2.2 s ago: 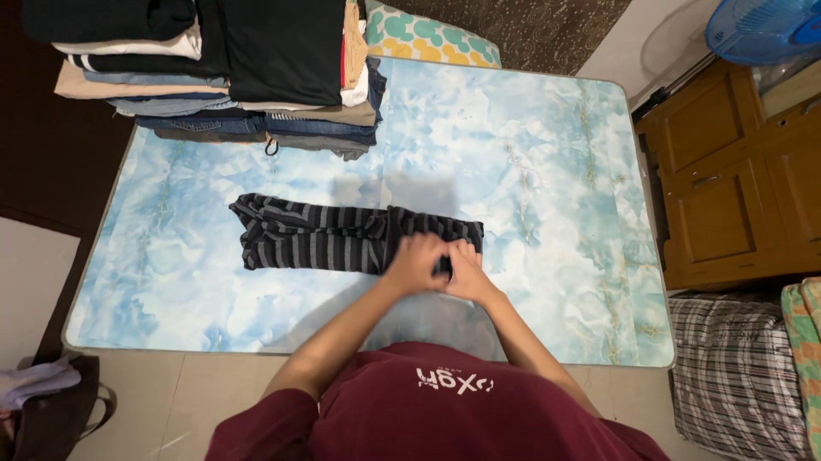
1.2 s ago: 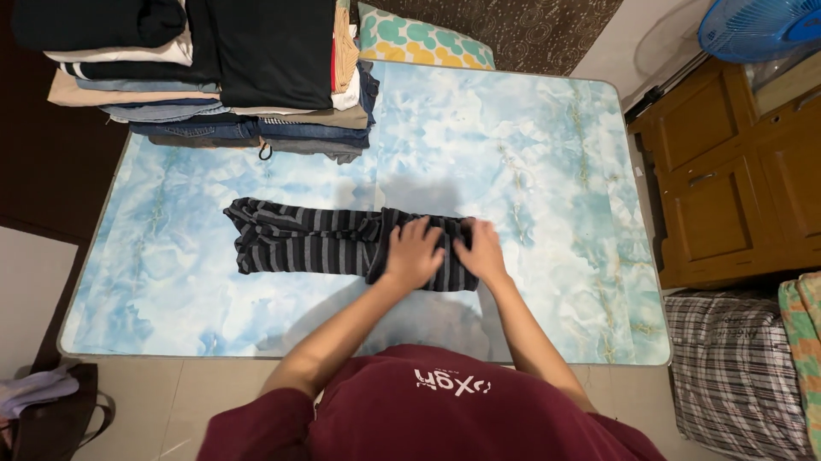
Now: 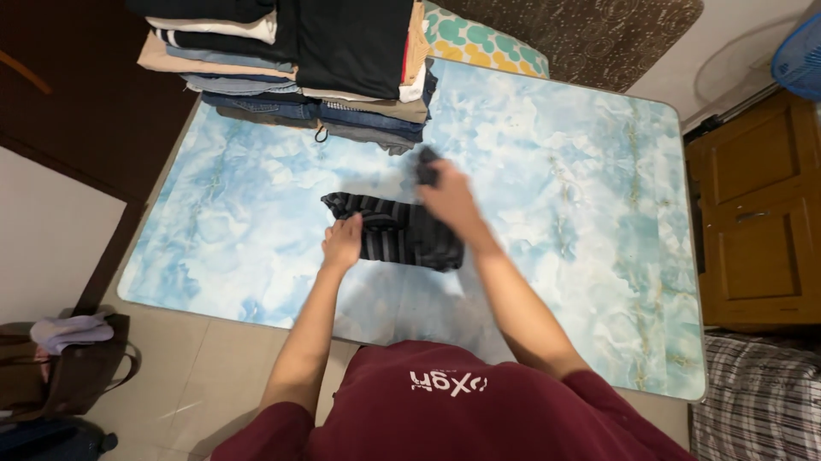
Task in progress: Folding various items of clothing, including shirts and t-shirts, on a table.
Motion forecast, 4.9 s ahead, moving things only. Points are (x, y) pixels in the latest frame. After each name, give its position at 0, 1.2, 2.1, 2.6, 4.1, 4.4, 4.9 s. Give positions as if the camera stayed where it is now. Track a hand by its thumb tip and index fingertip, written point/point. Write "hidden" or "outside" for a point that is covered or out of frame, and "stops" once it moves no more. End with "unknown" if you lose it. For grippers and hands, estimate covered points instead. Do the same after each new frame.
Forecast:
black and gray striped shirt: (404, 228) (393, 236) (398, 235) (422, 220) (420, 218) (410, 206) outside
left hand: (356, 218)/(359, 214) (342, 229)/(335, 238) (353, 196)/(348, 197) (383, 232)/(376, 236) (408, 202)/(385, 205) (390, 187)/(387, 186) outside
right hand: (421, 189)/(431, 166) (435, 258)/(419, 238) (434, 268)/(433, 264) (463, 202)/(453, 199) (445, 186)/(451, 196) (426, 172)/(424, 175) outside

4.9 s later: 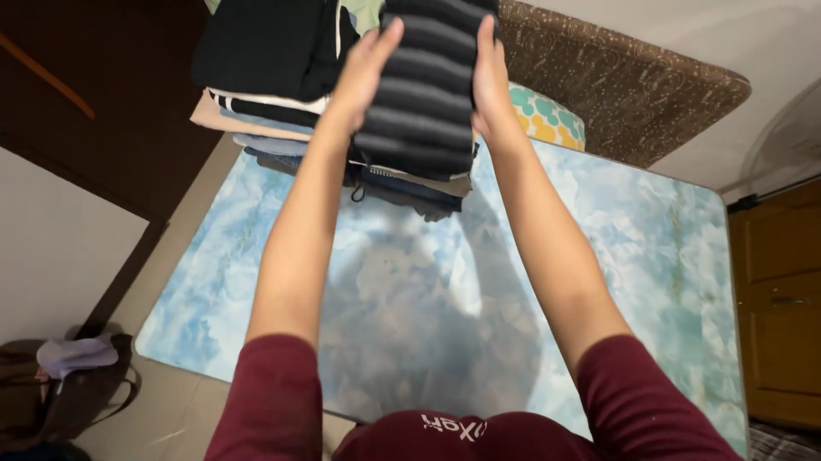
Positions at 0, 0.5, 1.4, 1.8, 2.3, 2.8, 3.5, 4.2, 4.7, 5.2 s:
black and gray striped shirt: (426, 83) (409, 50) outside stops
left hand: (393, 35)/(405, 31) (396, 65)/(380, 31) (308, 229)/(276, 215) outside outside outside outside outside outside outside
right hand: (491, 27)/(469, 32) (421, 60)/(446, 29) (314, 208)/(340, 185) (162, 441)/(152, 413) outside outside outside outside outside outside

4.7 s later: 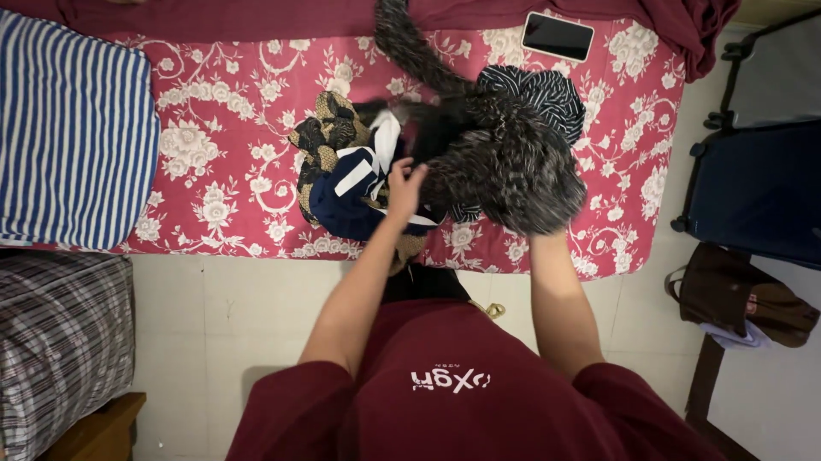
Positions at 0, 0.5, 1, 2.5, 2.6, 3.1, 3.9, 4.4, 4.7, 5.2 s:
black speckled garment: (507, 154) (482, 168) (520, 144) hidden hidden hidden hidden hidden hidden hidden
black t-shirt with pale print: (434, 134) (420, 175) (433, 108) outside outside outside outside outside outside outside
left hand: (428, 169)/(412, 156) (416, 181)/(391, 161) (404, 55)/(407, 49) unknown
right hand: (552, 154)/(528, 137) (541, 158)/(556, 147) (487, 116)/(481, 101) outside outside outside outside outside outside outside

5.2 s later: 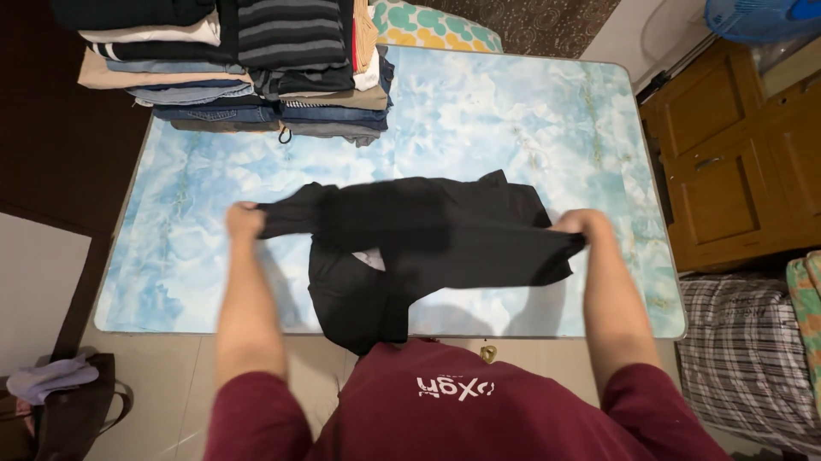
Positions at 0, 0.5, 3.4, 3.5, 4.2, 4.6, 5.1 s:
black t-shirt with pale print: (417, 243) (418, 219) (562, 214) (565, 214) (478, 117) (434, 153) (424, 230)
left hand: (265, 210)/(260, 210) (228, 163)/(242, 150) (370, 191)/(380, 144) (349, 174)/(353, 130) (281, 6)/(306, 16) (274, 189)/(295, 181) (298, 287)/(301, 284)
right hand: (534, 222)/(547, 230) (609, 142)/(594, 140) unknown

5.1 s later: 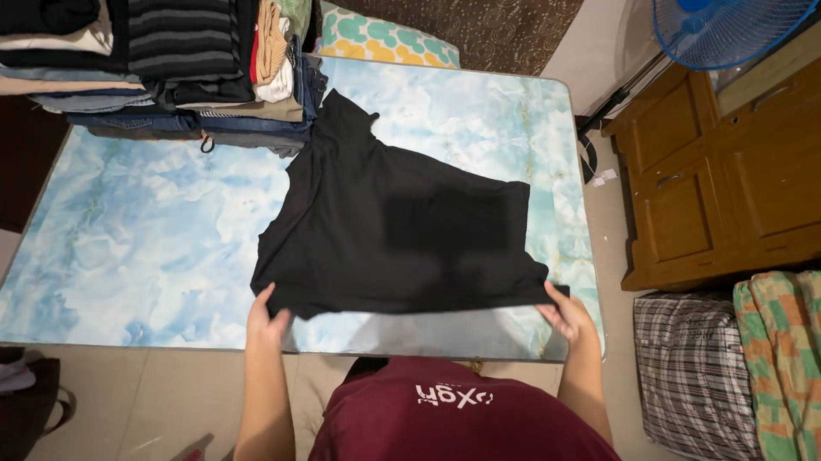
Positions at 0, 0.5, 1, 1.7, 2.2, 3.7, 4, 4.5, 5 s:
black t-shirt with pale print: (398, 230) (459, 114) (437, 152) (432, 219) (433, 219) (444, 250) (436, 238) (433, 241) (433, 251)
left hand: (271, 286)/(275, 282) (312, 34)/(308, 35) (279, 171)/(284, 161) (291, 252)/(292, 237) (319, 234)/(296, 220) (360, 195)/(356, 170) (337, 163)/(335, 148) (303, 212)/(312, 197) (300, 274)/(308, 262)
right hand: (548, 284)/(542, 289) (644, 49)/(626, 46) (635, 193)/(635, 192) (599, 265)/(607, 265) (553, 243)/(582, 242) (529, 221)/(533, 202) (544, 201)/(551, 186) (568, 212)/(567, 204) (576, 237)/(574, 226)

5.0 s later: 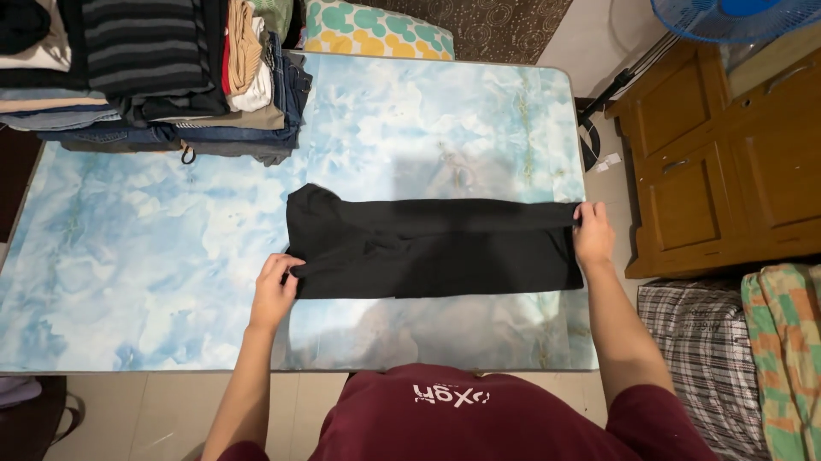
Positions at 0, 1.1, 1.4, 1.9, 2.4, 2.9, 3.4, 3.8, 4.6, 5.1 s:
black t-shirt with pale print: (431, 247) (437, 257) (428, 245) (431, 250) (425, 259) (427, 259) (439, 259) (430, 254) (426, 256) (390, 251)
left hand: (295, 278)/(301, 265) (304, 206)/(295, 202) (317, 229)/(303, 214) (324, 275)/(320, 268) (319, 264)/(316, 259) (299, 246)/(301, 246) (311, 234)/(304, 230) (329, 223)/(313, 204) (346, 203)/(339, 195) (425, 232)/(411, 217)
right hand: (579, 227)/(577, 216) (577, 225)/(592, 218) (504, 222)/(516, 206) (341, 286)/(334, 265) (341, 265)/(337, 253) (378, 242)/(370, 231) (390, 232)/(394, 214) (534, 237)/(563, 226) (547, 233)/(559, 225) (450, 254)/(453, 240)

